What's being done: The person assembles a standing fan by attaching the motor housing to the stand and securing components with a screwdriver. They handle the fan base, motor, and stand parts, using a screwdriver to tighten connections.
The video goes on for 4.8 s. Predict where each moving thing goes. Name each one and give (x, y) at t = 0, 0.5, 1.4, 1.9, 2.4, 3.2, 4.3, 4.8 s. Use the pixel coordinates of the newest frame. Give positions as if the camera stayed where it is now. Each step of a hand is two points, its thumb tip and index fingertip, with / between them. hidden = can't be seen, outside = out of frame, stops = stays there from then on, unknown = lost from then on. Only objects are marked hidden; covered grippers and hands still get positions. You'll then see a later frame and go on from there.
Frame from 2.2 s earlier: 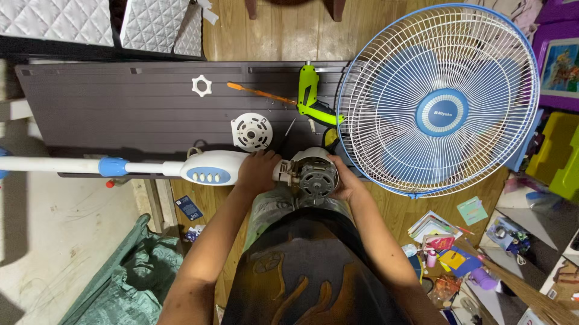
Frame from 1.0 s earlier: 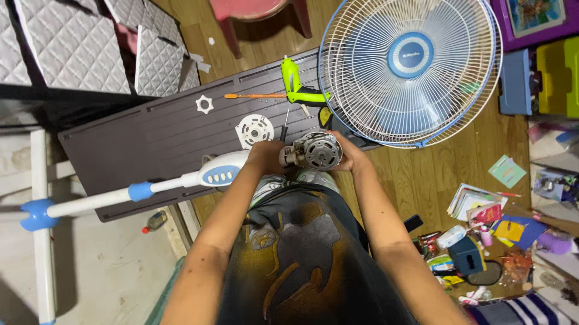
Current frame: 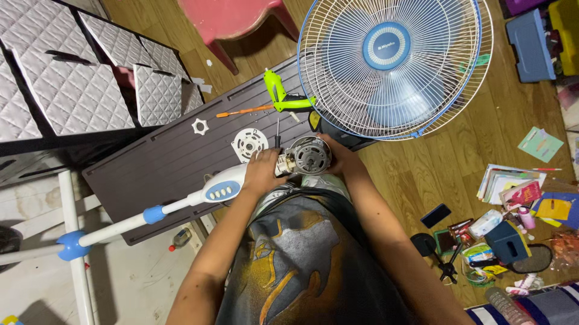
left hand: (284, 179)/(278, 151) (293, 172)/(284, 157) (273, 179)/(267, 156) stops

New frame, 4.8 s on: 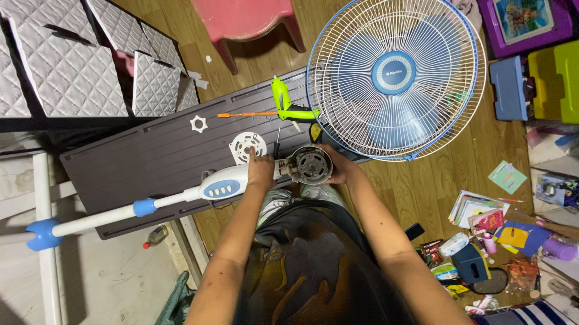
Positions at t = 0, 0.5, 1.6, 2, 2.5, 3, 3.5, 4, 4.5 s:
white and blue fan stand with motor: (201, 191) (204, 193) (199, 190) (194, 194) (187, 203) (187, 202) (191, 202) stops
white cup-shaped motor housing: (312, 164) (315, 165) (311, 164) (306, 166) (298, 174) (296, 177) (291, 183) (296, 182) (297, 183)
left hand: (272, 182)/(267, 160) (276, 183)/(270, 164) (296, 183)/(286, 155) (307, 188)/(288, 152) (281, 185)/(266, 166) (255, 194)/(249, 171) (256, 187)/(254, 170) stops
right hand: (320, 143)/(305, 160) (325, 143)/(311, 160) (326, 145)/(314, 155) (324, 148)/(316, 162) (311, 182)/(311, 167) (305, 184)/(302, 179) (299, 204)/(289, 167) (312, 202)/(293, 161) (314, 199)/(293, 164)

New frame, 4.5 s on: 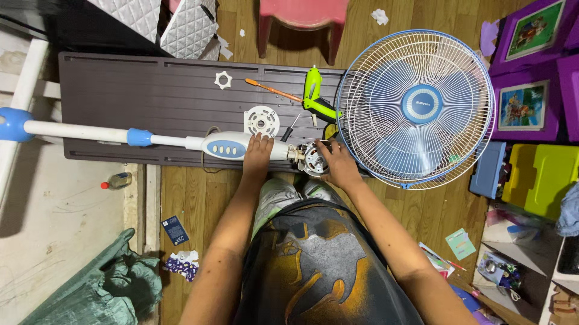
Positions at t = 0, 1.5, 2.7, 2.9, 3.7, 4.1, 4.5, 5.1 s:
white cup-shaped motor housing: (319, 157) (328, 149) stops
white perforated motor cover plate: (261, 122) (261, 122) (275, 121) (270, 102) (329, 127) (332, 155) (329, 157) (325, 158)
left hand: (267, 151)/(271, 138) (244, 143)/(239, 128) (215, 115)/(215, 111) (221, 110)/(224, 108) (302, 127)/(308, 124) (312, 164)/(313, 157) (314, 169)/(312, 163) (310, 168)/(308, 162)
right hand: (322, 181)/(316, 140) (311, 145)/(308, 125) (266, 124)/(262, 110) (259, 105)/(257, 90) (325, 140)/(333, 122) (338, 172)/(342, 157) (340, 175)/(342, 161) (334, 174)/(337, 160)

